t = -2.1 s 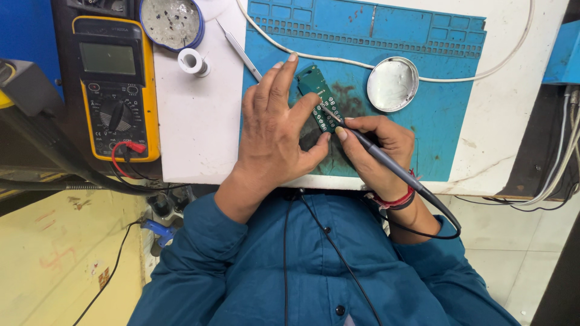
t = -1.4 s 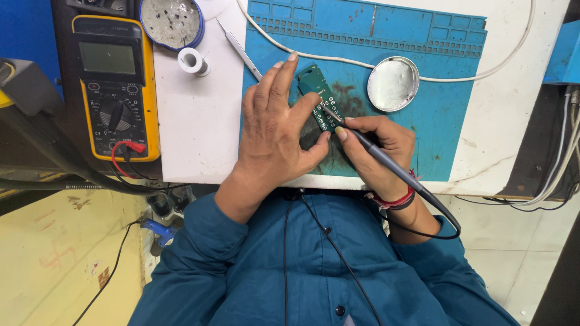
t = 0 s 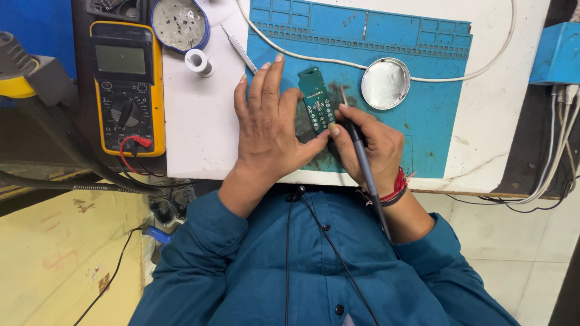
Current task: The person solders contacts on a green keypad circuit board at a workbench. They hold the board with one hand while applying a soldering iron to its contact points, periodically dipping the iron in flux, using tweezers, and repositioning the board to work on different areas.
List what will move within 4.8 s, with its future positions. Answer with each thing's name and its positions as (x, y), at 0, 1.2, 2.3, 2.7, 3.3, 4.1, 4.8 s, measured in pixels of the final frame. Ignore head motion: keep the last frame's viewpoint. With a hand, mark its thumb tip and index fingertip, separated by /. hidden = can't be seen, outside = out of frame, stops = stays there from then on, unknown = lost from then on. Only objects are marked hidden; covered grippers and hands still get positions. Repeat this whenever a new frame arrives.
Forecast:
soldering iron: (361, 154) (393, 142) (388, 144) (389, 149) (390, 152) (390, 153) (392, 148)
green keypad circuit board: (317, 101) (319, 110) (319, 110) (322, 114) (323, 115) (323, 115) (319, 113)
left hand: (326, 131)/(295, 94) (297, 83)/(269, 39) (314, 114)/(292, 64) (320, 139)/(307, 103) (317, 135)/(308, 104) (318, 135)/(309, 105) (279, 74)/(272, 42)
right hand: (333, 127)/(344, 106) (359, 123)/(360, 116) (354, 123)/(357, 117) (356, 127)/(360, 122) stops

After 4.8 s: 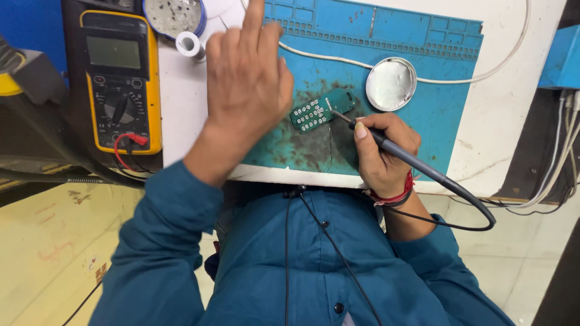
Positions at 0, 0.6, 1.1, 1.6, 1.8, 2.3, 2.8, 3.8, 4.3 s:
left hand: (281, 68)/(274, 35) (262, 38)/(258, 11) (273, 65)/(269, 50) (264, 44)/(260, 21) (262, 42)/(259, 14) (266, 43)/(261, 18) (262, 38)/(260, 9) (269, 54)/(266, 39) (316, 130)/(303, 94)

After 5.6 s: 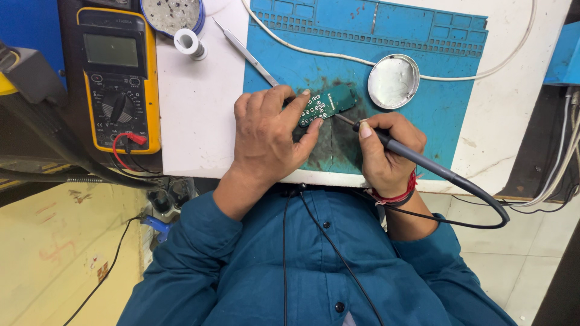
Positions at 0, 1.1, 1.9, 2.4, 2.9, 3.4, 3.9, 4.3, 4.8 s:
soldering iron: (398, 148) (391, 147) (391, 146) (391, 146) (387, 154) (382, 156) stops
right hand: (366, 124)/(368, 127) (360, 122)/(363, 120) (359, 121)/(363, 118) (359, 120)/(363, 118) (359, 127)/(367, 117) (353, 132)/(361, 127) stops

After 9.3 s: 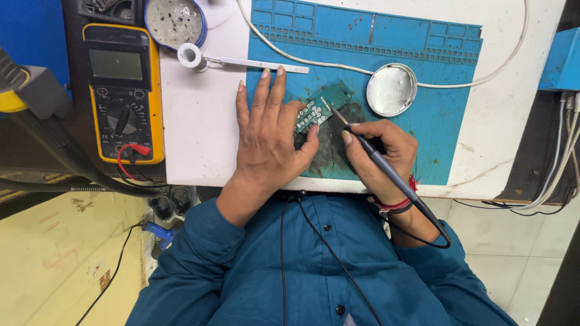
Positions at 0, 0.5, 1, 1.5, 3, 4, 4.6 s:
left hand: (313, 129)/(299, 108) (304, 113)/(286, 84) unknown

